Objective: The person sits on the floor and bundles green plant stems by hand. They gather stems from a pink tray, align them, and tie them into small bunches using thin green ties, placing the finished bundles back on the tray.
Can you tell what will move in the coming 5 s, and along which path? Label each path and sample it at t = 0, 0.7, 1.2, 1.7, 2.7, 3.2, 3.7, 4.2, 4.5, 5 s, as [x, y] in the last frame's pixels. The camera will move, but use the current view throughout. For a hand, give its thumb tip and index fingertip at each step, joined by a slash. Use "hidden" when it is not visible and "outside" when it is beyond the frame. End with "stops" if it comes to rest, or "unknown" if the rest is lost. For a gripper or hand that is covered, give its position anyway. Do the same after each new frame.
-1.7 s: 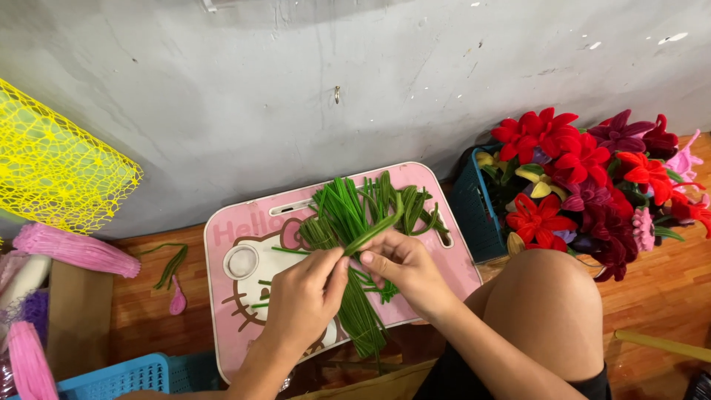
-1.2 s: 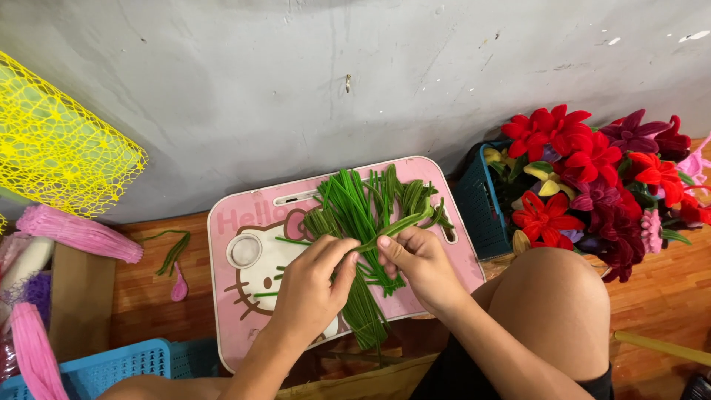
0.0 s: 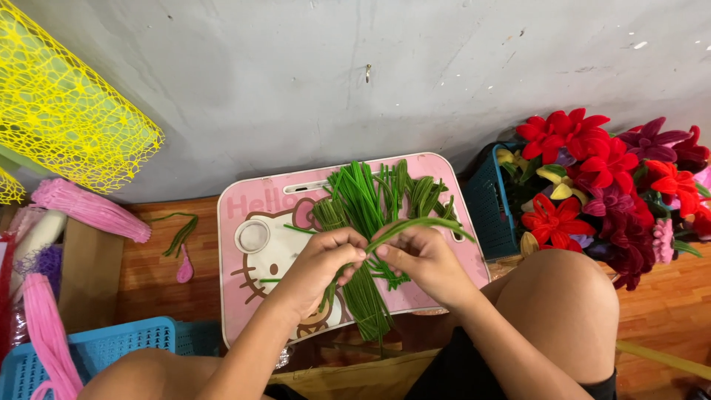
olive green pipe-cleaner stem bunch: [371, 244] [373, 267] [374, 266] [367, 254] [380, 322] [382, 310] [382, 297] [393, 282] [390, 268] [377, 245]
left hand: [363, 255]/[368, 258] [371, 269]/[372, 266] [369, 266]/[371, 268] [360, 260]/[365, 256] [368, 318]/[374, 318] [371, 312]/[381, 313] [371, 297]/[376, 307] [377, 302]/[367, 298] [384, 289]/[378, 291] [375, 257]/[375, 255]
right hand: [382, 252]/[375, 243] [386, 263]/[380, 261] [379, 268]/[387, 276] [377, 260]/[373, 261] [402, 320]/[394, 319] [390, 310]/[382, 304] [401, 300]/[391, 291] [393, 290]/[394, 285] [397, 279]/[405, 294] [382, 256]/[380, 238]

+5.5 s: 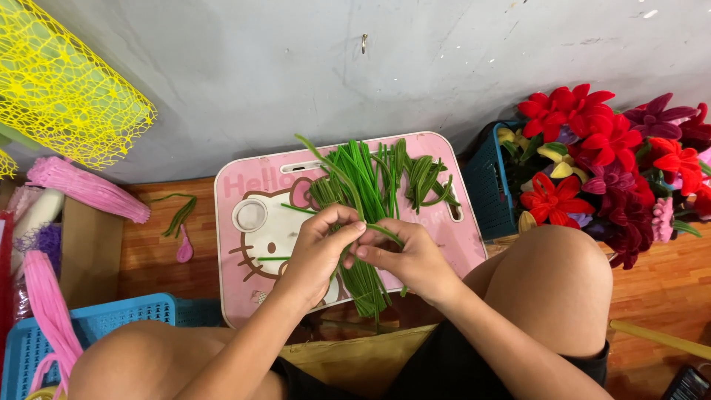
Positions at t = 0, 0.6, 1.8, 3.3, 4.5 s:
olive green pipe-cleaner stem bunch: [362, 222] [376, 232] [380, 236] [383, 239] [341, 209]
left hand: [365, 225]/[363, 226] [372, 234]/[375, 239] [377, 230]/[377, 235] [370, 241]/[382, 235] [314, 187]/[331, 187]
right hand: [349, 254]/[351, 244] [375, 243]/[374, 256] [389, 233]/[391, 267] [391, 236]/[397, 268] [362, 227]/[352, 249]

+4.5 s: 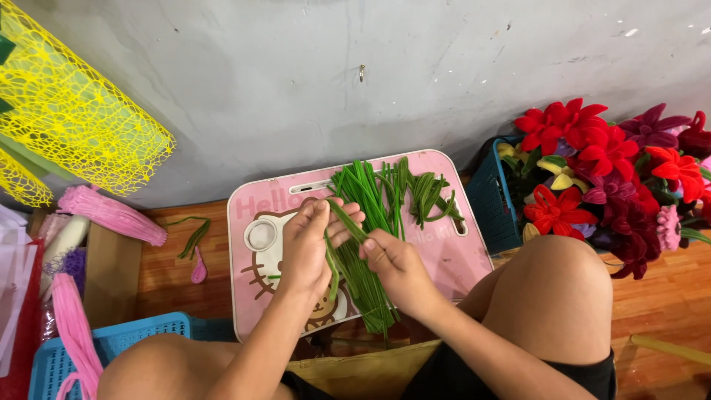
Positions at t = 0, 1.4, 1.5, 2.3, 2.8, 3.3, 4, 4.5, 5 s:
olive green pipe-cleaner stem bunch: [349, 224] [386, 237] [381, 237] [361, 268] [330, 314] [378, 257] [395, 278] [367, 247] [327, 263]
left hand: [323, 204]/[339, 204] [381, 233]/[382, 247] [378, 235]/[378, 248] [375, 259]/[378, 272] [370, 298]/[374, 301] [369, 243]/[368, 236] [374, 234]/[375, 230] [362, 229]/[365, 220] [339, 214]/[348, 211]
right hand: [369, 242]/[360, 263] [395, 228]/[388, 239] [391, 228]/[385, 239] [382, 259]/[377, 256] [385, 290]/[373, 287] [374, 255]/[372, 244] [379, 244]/[370, 247] [363, 257]/[352, 266] [360, 278]/[350, 285]

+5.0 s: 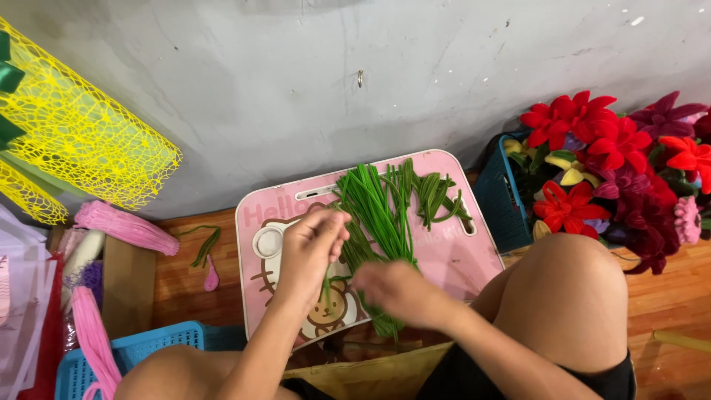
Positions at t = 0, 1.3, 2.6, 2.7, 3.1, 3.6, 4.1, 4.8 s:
olive green pipe-cleaner stem bunch: [330, 270] [374, 261] [365, 290] [376, 278] [395, 258] [393, 227] [402, 242] [357, 184]
left hand: [341, 220]/[350, 217] [377, 264]/[384, 279] [335, 283]/[322, 314] [343, 297]/[327, 315] [372, 287]/[374, 302] [388, 259]/[394, 277] [390, 284]/[397, 297] [375, 239]/[390, 216]
right hand: [364, 284]/[355, 291] [391, 253]/[388, 245] [398, 286]/[427, 302] [424, 273]/[426, 281] [421, 234]/[427, 250] [408, 194]/[405, 207] [416, 204]/[419, 218] [396, 228]/[384, 232]

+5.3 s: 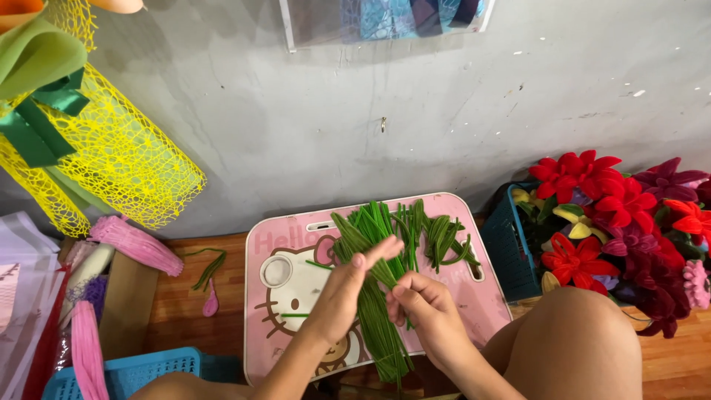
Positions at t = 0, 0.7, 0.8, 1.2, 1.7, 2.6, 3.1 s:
olive green pipe-cleaner stem bunch: [367, 252] [368, 253] [364, 256] [351, 256] [344, 250] stops
left hand: [358, 257]/[398, 236] [369, 271]/[404, 247] [371, 269]/[408, 249] [365, 265]/[382, 223] [342, 261]/[372, 214] [380, 276]/[373, 217] [381, 276]/[375, 220]
right hand: [397, 292]/[392, 303] [400, 291]/[391, 267] [396, 292]/[391, 269] [406, 288]/[394, 270] [392, 298]/[391, 278] [389, 301]/[391, 289] [388, 298]/[389, 290]

